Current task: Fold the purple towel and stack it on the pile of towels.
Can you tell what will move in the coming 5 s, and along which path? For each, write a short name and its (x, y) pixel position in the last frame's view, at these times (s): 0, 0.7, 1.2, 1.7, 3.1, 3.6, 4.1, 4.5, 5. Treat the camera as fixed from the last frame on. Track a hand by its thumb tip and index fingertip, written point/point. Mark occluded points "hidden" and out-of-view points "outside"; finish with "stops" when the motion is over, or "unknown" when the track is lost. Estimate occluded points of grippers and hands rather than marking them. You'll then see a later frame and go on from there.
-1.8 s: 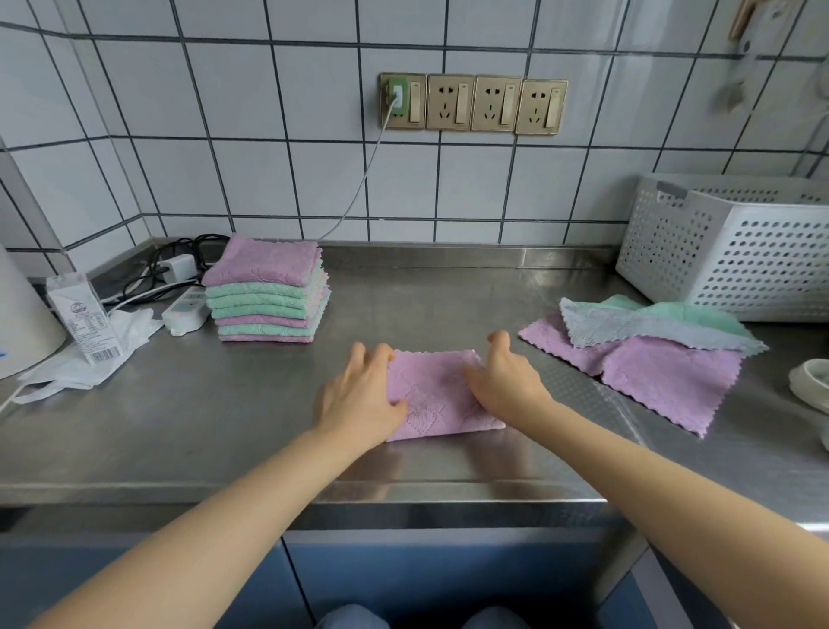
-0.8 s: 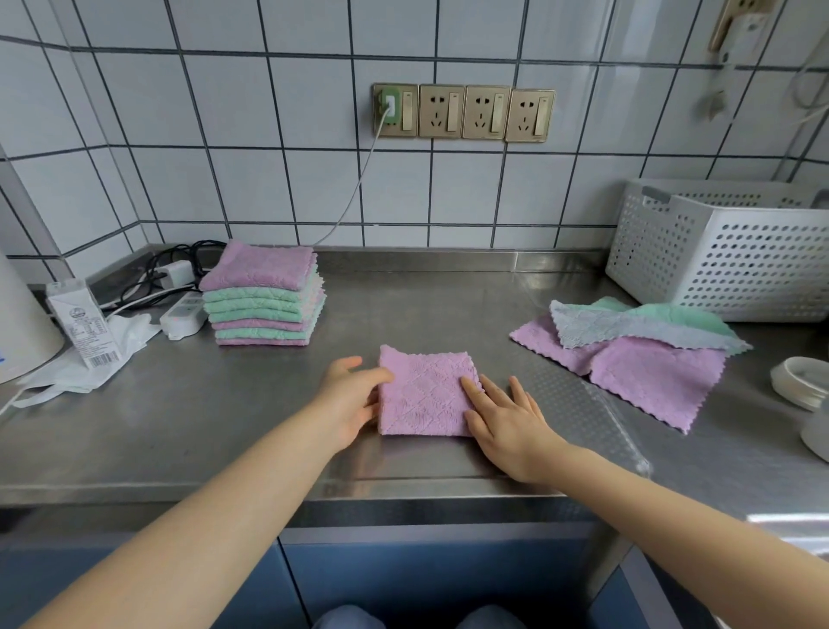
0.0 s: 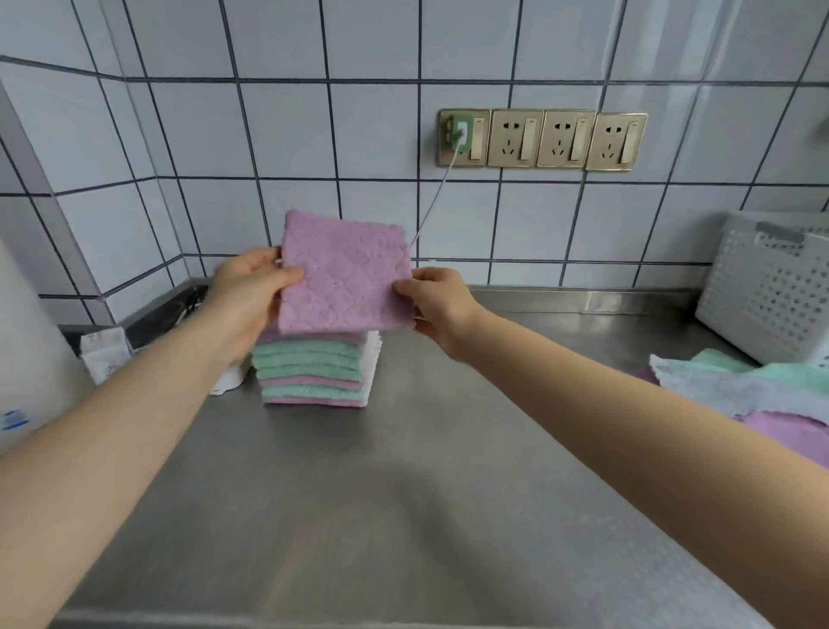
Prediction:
purple towel: (346, 275) (311, 304) (334, 310) stops
purple towel with gray back: (758, 406) (758, 406) (758, 406) (758, 406) (614, 442) (505, 260) (492, 441) (497, 449) (497, 442)
left hand: (302, 273)/(303, 256) (277, 302)/(274, 290) (308, 302)/(320, 289) (612, 423)/(616, 416) (673, 402)/(690, 401) (423, 212)/(459, 176) (389, 523)/(442, 488) (406, 550)/(449, 536) (421, 411)/(425, 410)
right hand: (397, 292)/(395, 291) (350, 316)/(354, 313) (428, 337)/(416, 338) (734, 447)/(711, 435) outside (759, 196)/(694, 190) (668, 550)/(626, 517) (691, 572)/(658, 553) (671, 400)/(703, 434)

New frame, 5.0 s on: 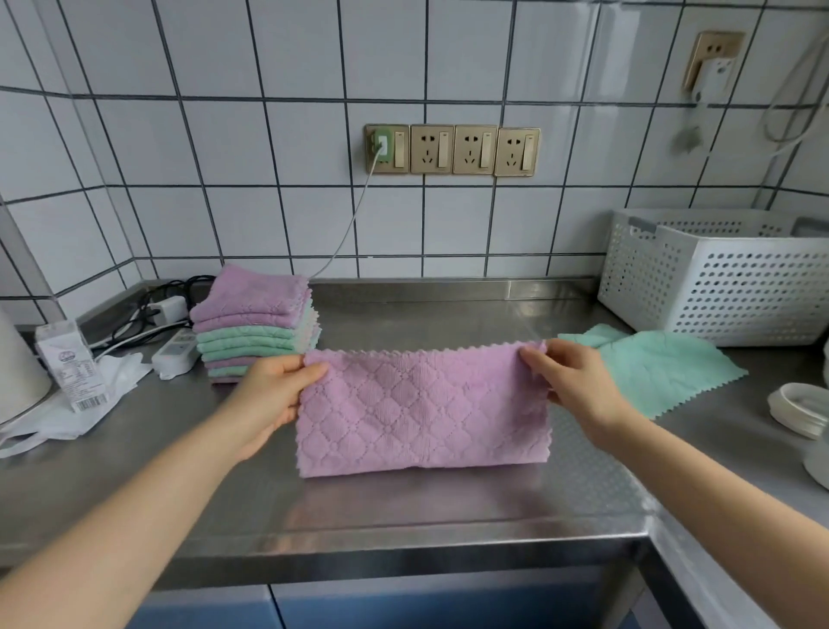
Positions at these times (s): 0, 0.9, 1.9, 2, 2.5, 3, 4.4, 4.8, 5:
purple towel with gray back: (424, 410) (423, 431) (418, 431) (412, 431) (426, 454) (407, 499) (388, 441) (390, 443) (393, 434)
left hand: (331, 371)/(336, 371) (329, 386)/(320, 399) (413, 493)/(398, 439) (436, 493)/(429, 433) (411, 495)/(452, 473) (337, 514)/(372, 492) (373, 463)/(377, 435) (348, 462)/(357, 419) (354, 436)/(334, 399)
right hand: (523, 352)/(542, 374) (497, 384)/(510, 395) (529, 455)/(527, 463) (524, 456)/(524, 463) (534, 448)/(510, 419) (468, 504)/(444, 492) (407, 449)/(398, 420) (442, 451)/(439, 412) (447, 452)/(441, 417)

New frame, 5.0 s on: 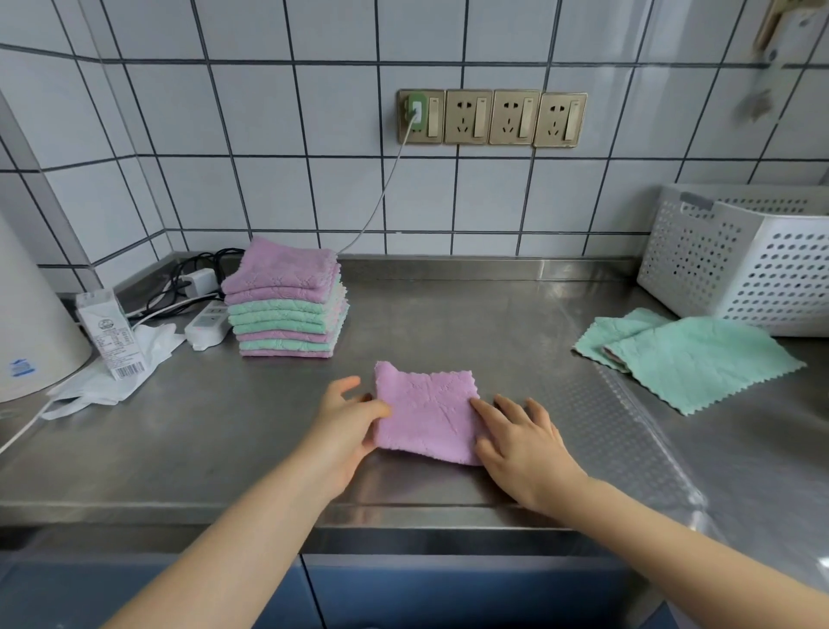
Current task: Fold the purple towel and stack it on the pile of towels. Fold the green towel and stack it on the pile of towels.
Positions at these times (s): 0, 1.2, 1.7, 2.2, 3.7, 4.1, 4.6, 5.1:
purple towel with gray back: (427, 414) (272, 253) (281, 255) stops
green towel with pink back: (692, 359) (692, 359) (692, 359) (692, 359) (522, 389) (425, 424) (452, 414) (448, 410)
left hand: (386, 414)/(366, 376) (239, 258)/(240, 240) (238, 258)/(243, 252) (460, 352)/(468, 345) (487, 333)/(467, 339) (375, 295)/(367, 295) (392, 322)/(369, 302) (413, 481)/(427, 434)
right hand: (482, 434)/(473, 398) (303, 256)/(309, 244) (324, 273)/(326, 262) (563, 385)/(551, 378) (639, 299)/(669, 335) (578, 280)/(592, 318) (538, 338)/(547, 315) (541, 478)/(528, 442)

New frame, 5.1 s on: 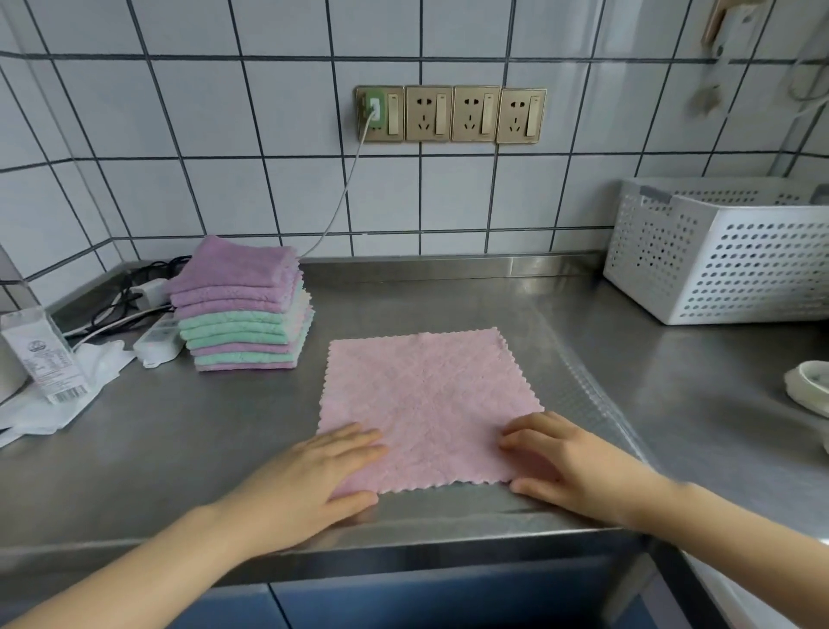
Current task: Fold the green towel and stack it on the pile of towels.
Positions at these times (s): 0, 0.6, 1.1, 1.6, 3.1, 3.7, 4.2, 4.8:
green towel with pink back: (425, 411) (427, 395) (426, 430) (430, 393) (421, 392) (415, 389) (457, 464) (409, 465)
left hand: (377, 498)/(395, 445) (337, 458)/(372, 431) (297, 529)/(326, 512) (319, 366)/(315, 379) (376, 476)/(366, 419) (462, 462)/(456, 412) (403, 477)/(464, 450) (359, 479)/(378, 483)
right hand: (511, 483)/(498, 445) (538, 450)/(529, 444) (570, 521)/(559, 513) (521, 330)/(543, 357) (541, 433)/(515, 413) (553, 433)/(548, 431) (518, 465)/(515, 469) (475, 517)/(459, 434)

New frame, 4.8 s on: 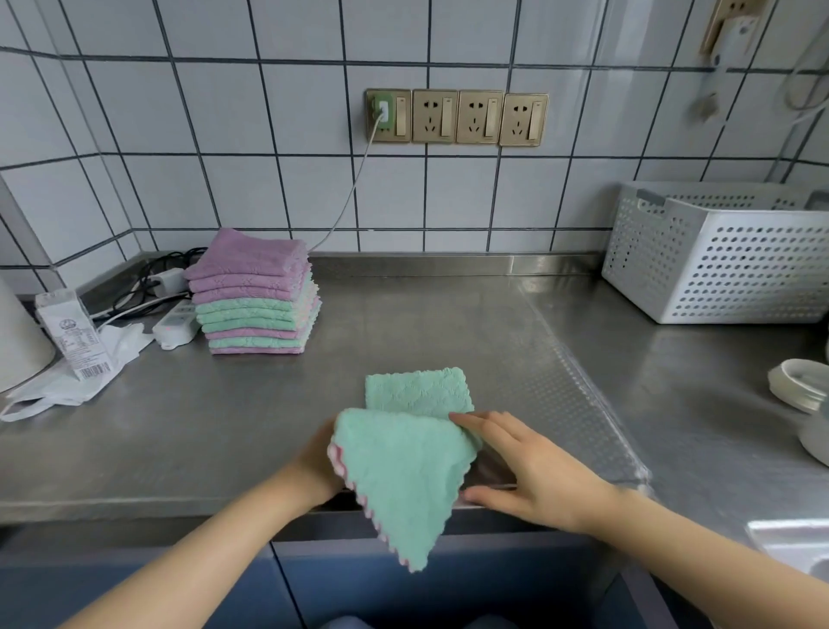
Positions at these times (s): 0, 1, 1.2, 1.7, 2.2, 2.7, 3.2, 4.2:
green towel with pink back: (408, 454) (423, 409) (422, 413) (423, 418) (419, 418) (406, 369) (246, 200) (254, 255)
left hand: (359, 450)/(375, 451) (383, 419)/(366, 446) (377, 412)/(366, 436) (386, 416)/(377, 394) (382, 434)/(379, 393) (375, 374)/(361, 338) (209, 203)/(192, 177) (217, 258)/(209, 230)
right hand: (463, 486)/(451, 412) (460, 394)/(486, 414) (467, 393)/(483, 415) (470, 396)/(473, 373) (465, 431)/(467, 392) (446, 394)/(460, 346) (284, 223)/(282, 198) (284, 265)/(283, 254)

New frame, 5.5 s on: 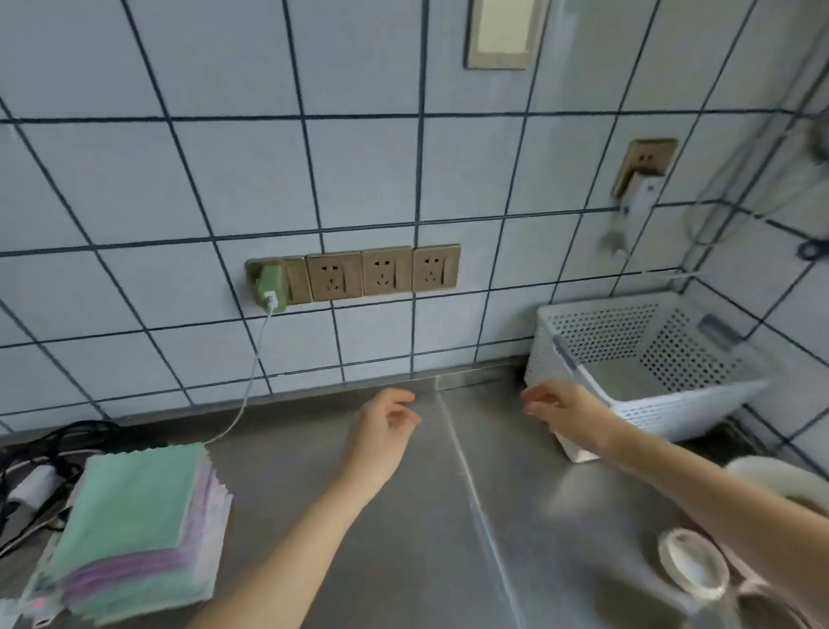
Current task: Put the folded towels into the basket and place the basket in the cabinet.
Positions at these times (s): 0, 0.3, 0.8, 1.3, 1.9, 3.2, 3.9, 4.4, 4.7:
green towel with pink back: (129, 506) (129, 506) (129, 506) (129, 506) (129, 506) (129, 506) (149, 507) (146, 525) (143, 519)
white perforated plastic basket: (641, 372) (641, 372) (639, 371) (615, 381) (476, 436) (407, 484) stops
stack of folded purple and green towels: (140, 534) (140, 534) (140, 534) (140, 534) (140, 534) (140, 534) (169, 529) (169, 539) (165, 541)
left hand: (408, 423)/(417, 404) (544, 385)/(556, 382) (583, 359)/(563, 360) (560, 373)/(556, 371) (390, 409)/(386, 431) (198, 493)/(204, 473) (103, 495)/(111, 512) (99, 526)/(134, 532) (105, 520)/(142, 526)
right hand: (530, 411)/(522, 401) (691, 361)/(684, 368) (742, 359)/(754, 361) (723, 360)/(728, 352) (602, 387)/(603, 385) (302, 471)/(308, 432) (177, 495)/(218, 509) (153, 519)/(192, 543) (156, 518)/(164, 550)

